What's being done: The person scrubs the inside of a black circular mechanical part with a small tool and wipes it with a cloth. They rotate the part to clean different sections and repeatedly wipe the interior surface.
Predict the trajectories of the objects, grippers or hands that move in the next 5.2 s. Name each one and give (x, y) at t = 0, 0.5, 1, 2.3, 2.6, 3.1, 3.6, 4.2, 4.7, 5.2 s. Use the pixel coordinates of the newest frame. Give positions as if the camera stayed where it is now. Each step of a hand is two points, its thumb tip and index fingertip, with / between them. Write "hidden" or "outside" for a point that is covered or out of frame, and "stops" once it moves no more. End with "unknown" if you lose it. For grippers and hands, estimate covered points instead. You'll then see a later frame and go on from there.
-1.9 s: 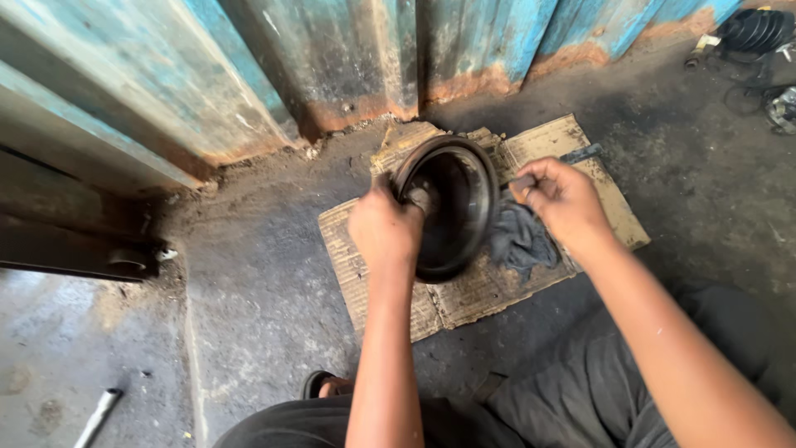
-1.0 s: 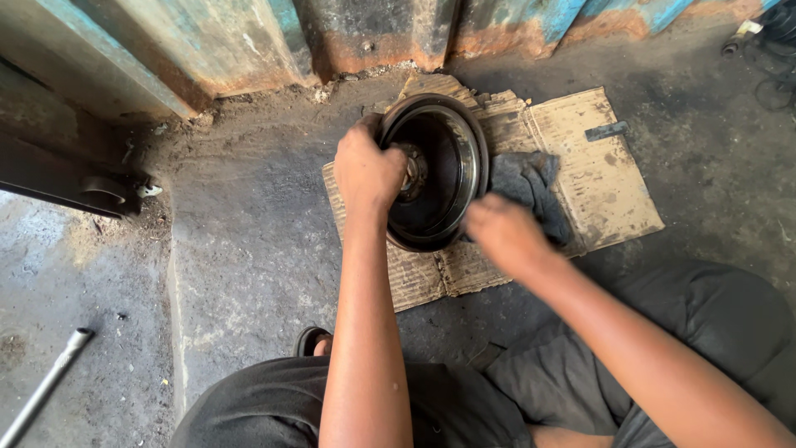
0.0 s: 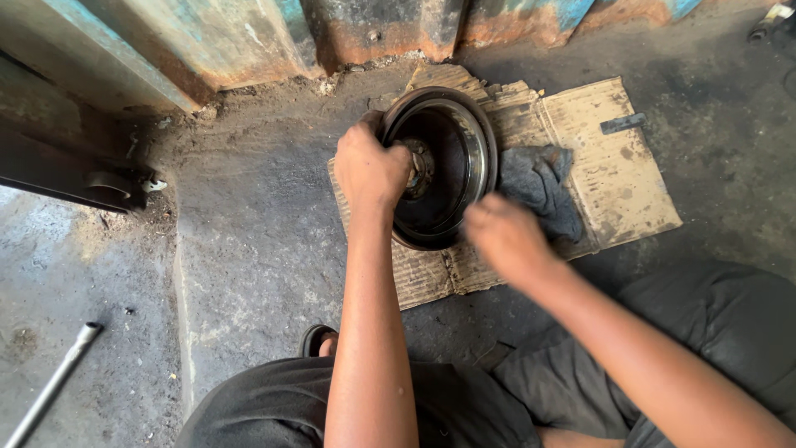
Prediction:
small brown sandpaper piece: (456, 237) (461, 231) hidden hidden hidden hidden hidden hidden hidden (512, 185)
right hand: (481, 231)/(470, 228) (485, 235)/(461, 226) (500, 232)/(483, 220) (478, 252)/(456, 236) (504, 220)/(495, 216) (468, 253)/(461, 246) (503, 199)/(504, 195) (507, 205)/(501, 205) (453, 248)/(439, 248) (514, 177)/(507, 163)

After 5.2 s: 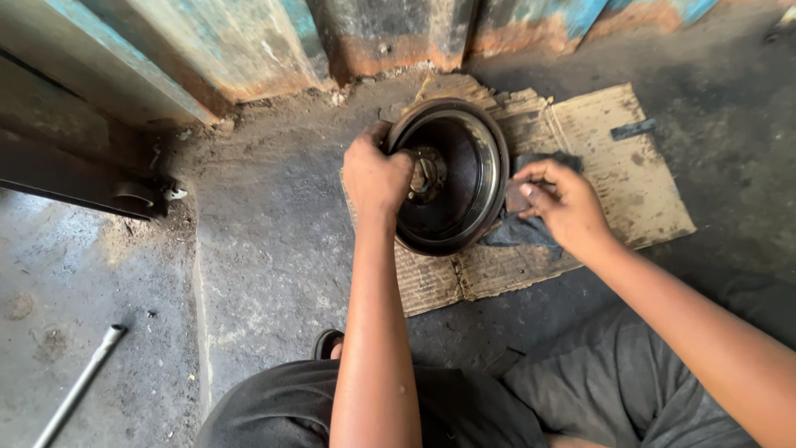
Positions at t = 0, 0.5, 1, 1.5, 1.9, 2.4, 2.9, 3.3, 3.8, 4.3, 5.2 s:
small brown sandpaper piece: (516, 197) (500, 195) (499, 202) (479, 242) hidden hidden hidden hidden hidden hidden hidden
right hand: (517, 189)/(510, 176) (503, 200)/(497, 178) (496, 203)/(497, 195) (477, 238)/(474, 236) (487, 245)/(474, 236) (483, 255)/(464, 241) (486, 240)/(484, 238) (491, 251)/(484, 245) (507, 214)/(509, 206) (488, 251)/(480, 246) (501, 229)/(501, 223)

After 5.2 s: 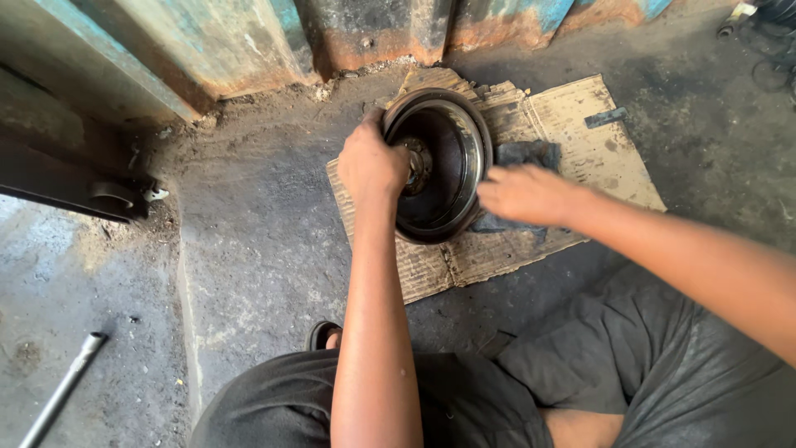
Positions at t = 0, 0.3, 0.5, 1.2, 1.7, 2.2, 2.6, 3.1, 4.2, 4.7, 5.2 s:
left hand: (394, 149)/(379, 108) (393, 145)/(377, 120) (387, 151)/(378, 124) (392, 145)/(384, 117) (397, 145)/(386, 123) (398, 141)/(384, 112) (390, 140)/(375, 116) (395, 148)/(381, 122) stops
right hand: (493, 206)/(492, 200) (449, 254)/(433, 241) (450, 249)/(443, 242) (461, 247)/(446, 237) (449, 254)/(434, 242) (490, 223)/(483, 216) (485, 229)/(473, 225) (457, 253)/(437, 243) (444, 253)/(429, 239) (484, 209)/(471, 206) (496, 203)/(493, 198)

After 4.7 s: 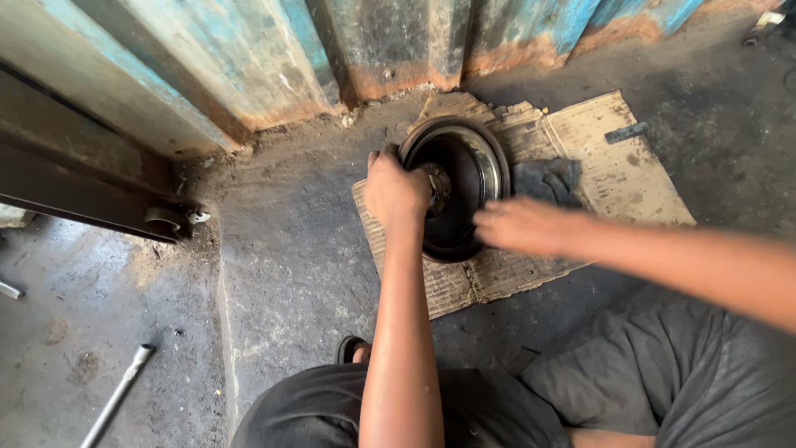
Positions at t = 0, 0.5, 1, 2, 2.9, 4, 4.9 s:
left hand: (419, 175)/(401, 154) (418, 171)/(398, 152) (411, 173)/(400, 158) (420, 171)/(398, 169) (421, 169)/(401, 157) (397, 119)/(413, 148) (419, 127)/(406, 142)
right hand: (499, 232)/(486, 229) (510, 227)/(508, 221) (472, 265)/(465, 255) (498, 254)/(486, 246) (461, 259)/(449, 248) (467, 265)/(455, 250) (503, 249)/(506, 243)

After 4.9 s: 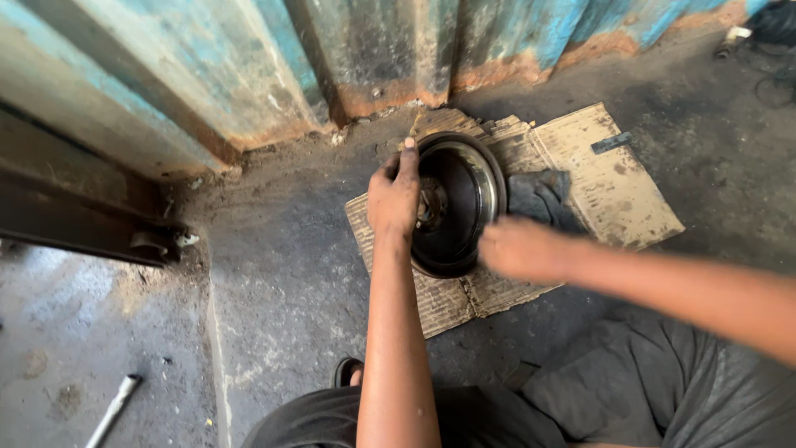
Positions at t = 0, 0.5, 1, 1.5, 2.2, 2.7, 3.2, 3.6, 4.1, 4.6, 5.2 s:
small brown sandpaper piece: hidden hidden hidden hidden hidden hidden (608, 186) (586, 187) (591, 184) (596, 179) (607, 187)
left hand: (411, 142)/(397, 156) (415, 140)/(417, 162) (403, 143)/(392, 160) (404, 145)/(391, 163) (419, 151)/(403, 164) (410, 154)/(400, 163) (397, 151)/(388, 157) (399, 151)/(408, 149) (399, 148)/(388, 152) (409, 149)/(415, 152) (417, 150)/(417, 152)
right hand: (496, 259)/(498, 254) (440, 238)/(434, 233) (509, 245)/(503, 241) (429, 255)/(427, 252) (431, 250)/(430, 244) (532, 247)/(513, 241) (608, 173)/(603, 169) (588, 186)/(585, 176) (589, 175)/(580, 174) (588, 169)/(581, 173) (596, 173)/(612, 179)

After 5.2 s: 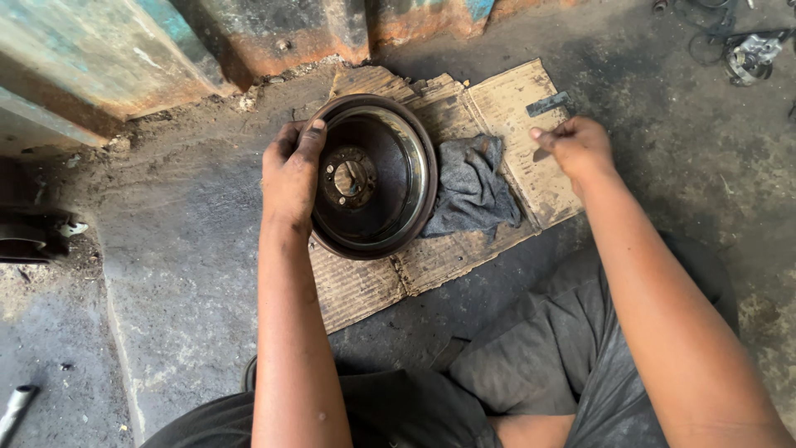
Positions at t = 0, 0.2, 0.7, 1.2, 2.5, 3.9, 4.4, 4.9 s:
small brown sandpaper piece: (544, 151) (549, 174) stops
gray cloth rag: (471, 187) (471, 187) (474, 190) (519, 140) (400, 223) (417, 206) (377, 228) (418, 200)
left hand: (317, 123)/(324, 125) (312, 125)/(321, 128) (311, 125)/(323, 124) (310, 127)/(321, 129) (318, 120)/(300, 121) (319, 121)/(298, 117) (319, 126)/(311, 131) (304, 126)/(312, 121)
right hand: (536, 134)/(554, 139) (543, 145)/(539, 138) (498, 160)/(510, 164) (611, 85)/(613, 97) (364, 261)/(368, 255) (471, 226)/(443, 218) (357, 189)/(359, 200) (480, 146)/(458, 147)

